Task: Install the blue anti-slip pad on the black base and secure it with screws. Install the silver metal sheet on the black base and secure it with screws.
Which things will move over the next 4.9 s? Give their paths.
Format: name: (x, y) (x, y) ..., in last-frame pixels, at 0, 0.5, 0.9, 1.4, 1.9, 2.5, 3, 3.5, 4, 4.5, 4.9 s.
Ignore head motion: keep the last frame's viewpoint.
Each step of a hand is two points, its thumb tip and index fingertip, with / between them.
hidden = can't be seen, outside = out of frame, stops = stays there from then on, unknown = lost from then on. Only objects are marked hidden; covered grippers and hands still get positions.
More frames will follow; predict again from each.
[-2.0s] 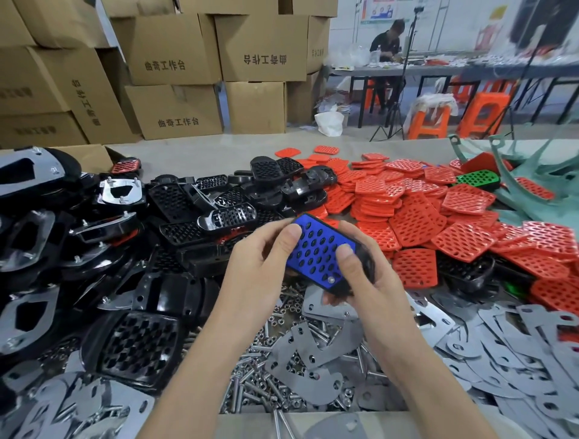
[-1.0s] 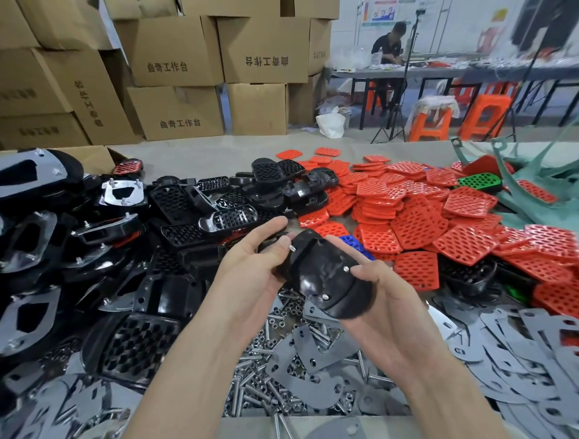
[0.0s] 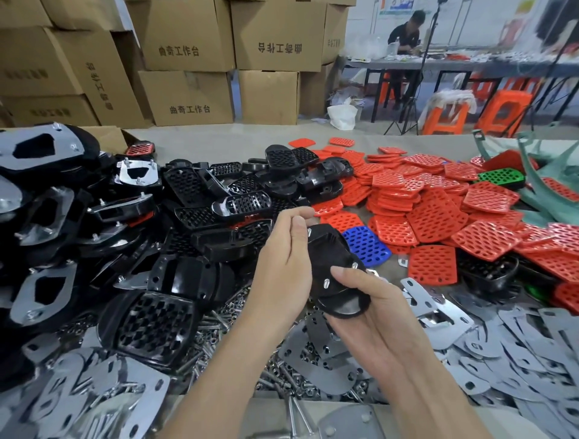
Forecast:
black plastic pedal base: (333, 270) (337, 271) (343, 271) (354, 267) (349, 270) (334, 278) (329, 278) (322, 282) stops
curved silver metal plate: hidden hidden hidden (282, 310) (311, 252) (329, 259) (326, 258) (332, 263) stops
left hand: (299, 213)/(321, 210) (268, 328)/(280, 318) (312, 347)/(294, 308) (277, 297)/(271, 293) (311, 269)/(319, 259) (325, 267)/(326, 250) (321, 267)/(330, 276) (286, 250)/(300, 239) (304, 254)/(303, 240) (296, 256)/(304, 247) (283, 246)/(296, 225)
right hand: (324, 272)/(306, 240) (330, 273)/(320, 249) (335, 272)/(333, 253) (345, 264)/(344, 245) (362, 248)/(330, 246) (340, 252)/(317, 246) (317, 274)/(309, 254) (316, 287)/(307, 244) (321, 286)/(302, 251) stops

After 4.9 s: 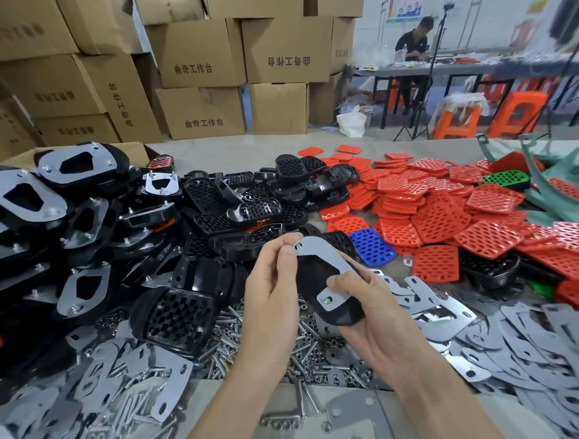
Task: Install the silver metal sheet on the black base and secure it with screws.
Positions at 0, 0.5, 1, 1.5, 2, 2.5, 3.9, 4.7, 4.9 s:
black plastic pedal base: (326, 281) (325, 282) (318, 287) (317, 290) (319, 285) (314, 292) (294, 274) (375, 292) (388, 302)
curved silver metal plate: (334, 260) (334, 262) (326, 268) (326, 272) (327, 267) (321, 273) (297, 267) (394, 274) (408, 287)
left hand: (290, 245)/(302, 227) (290, 246)/(310, 232) (283, 245)/(312, 262) (277, 250)/(304, 274) (281, 245)/(306, 255) (272, 248)/(282, 246) (250, 240)/(262, 238) (287, 290)/(301, 294) (323, 345)/(326, 339)
right hand: (323, 285)/(309, 249) (312, 284)/(308, 245) (303, 286)/(309, 248) (310, 297)/(303, 255) (309, 289)/(302, 251) (299, 300)/(293, 254) (293, 295)/(302, 276) (378, 285)/(355, 263) (385, 305)/(363, 277)

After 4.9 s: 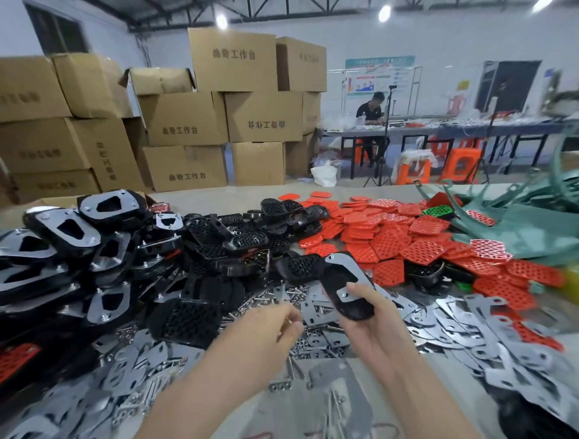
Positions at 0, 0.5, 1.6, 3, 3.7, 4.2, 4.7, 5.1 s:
black plastic pedal base: (346, 286) (364, 282) (482, 242) (345, 282) (350, 278) (430, 253) (449, 244) (408, 256)
curved silver metal plate: (358, 274) (376, 269) (502, 233) (355, 271) (362, 267) (448, 241) (469, 231) (425, 245)
curved silver metal plate: hidden hidden hidden (305, 297) (305, 297) (339, 280) (368, 265) (368, 265)
left hand: (304, 317)/(306, 317) (351, 392)/(347, 347) (458, 342)/(458, 315) (297, 281)/(306, 283) (307, 285)/(304, 290) (401, 291)/(415, 300) (415, 322)/(419, 314) (332, 285)/(340, 291)
right hand: (344, 287)/(330, 272) (362, 284)/(351, 263) (475, 250)/(481, 214) (339, 291)/(322, 266) (344, 288)/(333, 264) (431, 259)/(428, 242) (441, 250)/(444, 220) (404, 263)/(396, 233)

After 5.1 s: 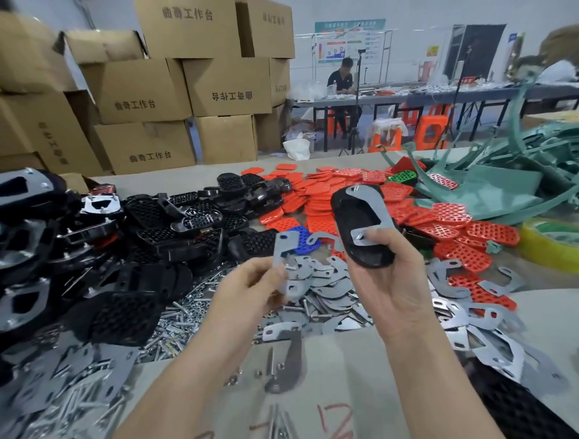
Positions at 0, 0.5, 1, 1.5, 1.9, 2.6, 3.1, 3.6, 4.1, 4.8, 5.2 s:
black plastic pedal base: (363, 226) (306, 254) (296, 260) (277, 272) (270, 275) (270, 276) (283, 266) (298, 261) (293, 253) (282, 246) (251, 255)
curved silver metal plate: (380, 212) (316, 240) (304, 247) (282, 256) (275, 262) (276, 262) (291, 248) (307, 245) (303, 238) (292, 233) (260, 239)
curved silver metal plate: (285, 252) (258, 261) (246, 254) (249, 275) (247, 276) (246, 279) (267, 266) (283, 260) (280, 253) (276, 245) (233, 255)
left hand: (282, 264)/(291, 270) (256, 275)/(256, 257) (233, 260)/(245, 257) (242, 264)/(253, 274) (241, 266)/(246, 280) (243, 267)/(231, 261) (230, 255)/(223, 253) (260, 298)/(266, 287) (253, 301)/(254, 289) (242, 285)/(248, 280) (253, 276)/(260, 262)
right hand: (357, 234)/(350, 201) (299, 265)/(293, 237) (291, 270)/(275, 235) (271, 278)/(253, 245) (265, 282)/(246, 250) (257, 291)/(249, 247) (272, 277)/(264, 246) (291, 266)/(285, 248) (294, 254)/(286, 241) (292, 260)/(284, 245) (260, 274)/(258, 252)

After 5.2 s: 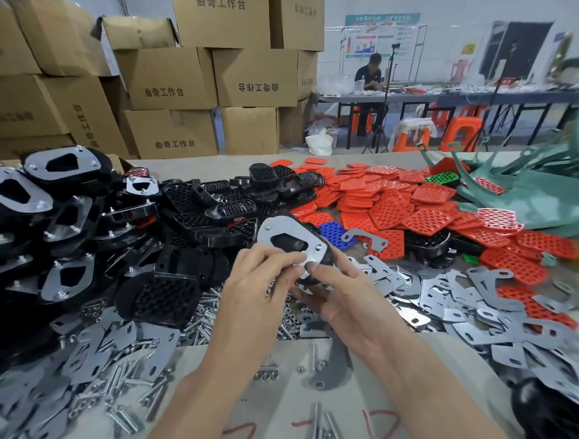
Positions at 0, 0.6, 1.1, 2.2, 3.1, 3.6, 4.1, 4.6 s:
left hand: (298, 269)/(306, 255) (298, 274)/(300, 269) (302, 275)/(290, 278) (298, 274)/(304, 268) (301, 273)/(307, 264) (300, 267)/(304, 263) (295, 262)/(308, 248) (299, 264)/(295, 265)
right hand: (304, 268)/(300, 245) (301, 269)/(313, 253) (301, 272)/(315, 258) (303, 270)/(316, 259) (303, 267)/(315, 257) (304, 265)/(315, 257) (307, 263)/(313, 252) (302, 266)/(313, 257)

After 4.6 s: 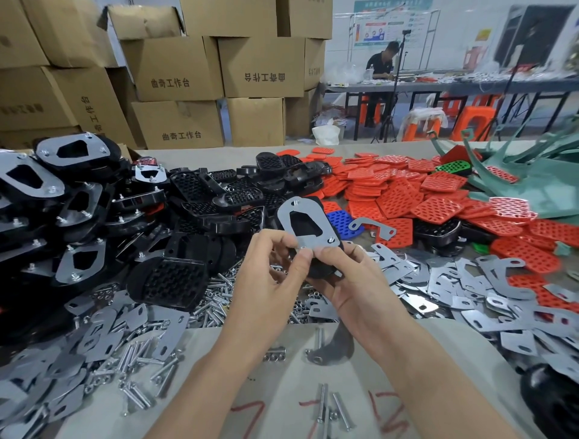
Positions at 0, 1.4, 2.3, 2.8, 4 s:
left hand: (306, 249)/(303, 249) (311, 250)/(311, 239) (302, 248)/(312, 250) (301, 247)/(312, 242) (299, 247)/(306, 245)

